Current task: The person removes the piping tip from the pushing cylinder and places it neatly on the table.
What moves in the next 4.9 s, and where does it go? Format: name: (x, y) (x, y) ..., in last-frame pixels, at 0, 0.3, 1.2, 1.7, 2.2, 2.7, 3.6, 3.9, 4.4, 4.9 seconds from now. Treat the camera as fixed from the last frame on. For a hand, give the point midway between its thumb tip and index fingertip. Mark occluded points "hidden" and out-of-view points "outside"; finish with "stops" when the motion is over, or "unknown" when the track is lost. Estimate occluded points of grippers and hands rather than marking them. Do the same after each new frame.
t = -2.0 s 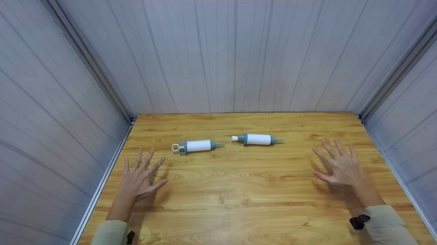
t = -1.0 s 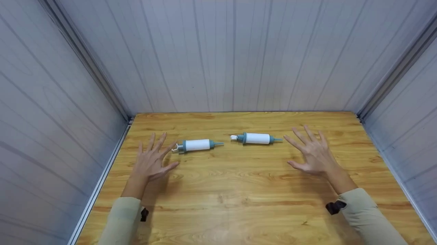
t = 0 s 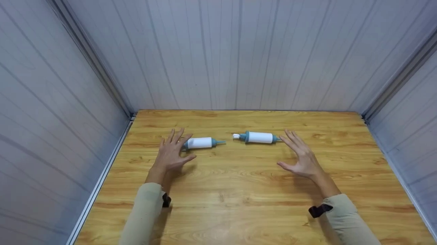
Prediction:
white icing syringe cylinder with plunger: (198, 143) (198, 143) (198, 143) (198, 143) (197, 143) (200, 142) (213, 143) (218, 144) (227, 145) (235, 147)
teal piping tip: (217, 142) (217, 142) (217, 142) (217, 142) (216, 141) (219, 141) (234, 143) (239, 144) (249, 146) (256, 148)
left hand: (191, 143) (193, 143) (193, 142) (192, 143) (191, 143) (192, 143) (206, 142) (211, 143) (221, 144) (228, 145)
right hand: (278, 149) (274, 148) (274, 147) (274, 148) (274, 145) (270, 147) (260, 147) (256, 146) (253, 146) (251, 146)

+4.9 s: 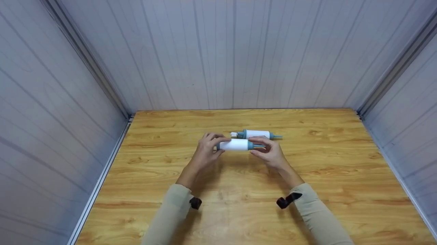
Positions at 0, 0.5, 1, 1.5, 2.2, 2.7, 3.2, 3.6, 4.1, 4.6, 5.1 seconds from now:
white icing syringe cylinder with plunger: (233, 145) (234, 146) (236, 148) (237, 149) (237, 153) (238, 155) stops
teal piping tip: (253, 146) (256, 146) (258, 148) (260, 149) (260, 152) (262, 154) stops
left hand: (225, 143) (227, 145) (229, 147) (230, 150) (231, 154) (233, 155) stops
right hand: (248, 144) (249, 145) (252, 146) (254, 148) (253, 151) (254, 152) stops

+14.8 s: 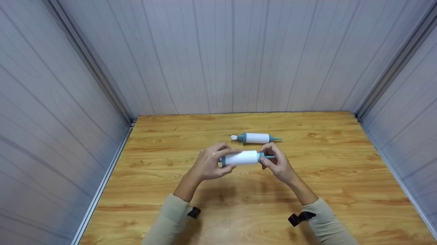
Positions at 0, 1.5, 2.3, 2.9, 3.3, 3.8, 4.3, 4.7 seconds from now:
white icing syringe cylinder with plunger: (240, 158) (239, 157) (236, 154) (230, 148) (224, 146) (219, 149) (213, 155) (208, 157)
left hand: (236, 157) (236, 157) (232, 154) (225, 149) (220, 146) (215, 150) (209, 156) (203, 159)

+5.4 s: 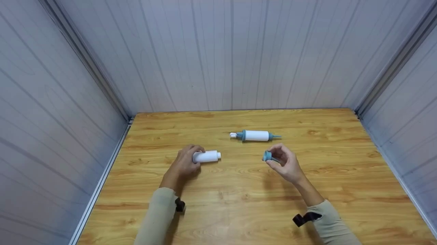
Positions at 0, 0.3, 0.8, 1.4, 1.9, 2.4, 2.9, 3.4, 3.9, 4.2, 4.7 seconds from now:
teal piping tip: (269, 157) (269, 157) (269, 155) (268, 156) (266, 154) (264, 152) (259, 150) (254, 149) (251, 151) stops
left hand: (199, 157) (199, 157) (201, 156) (204, 154) (210, 148) (222, 145) (234, 145) (239, 145) (243, 149) stops
right hand: (266, 155) (266, 156) (266, 154) (264, 154) (261, 152) (258, 150) (253, 149) (249, 148) (245, 149) stops

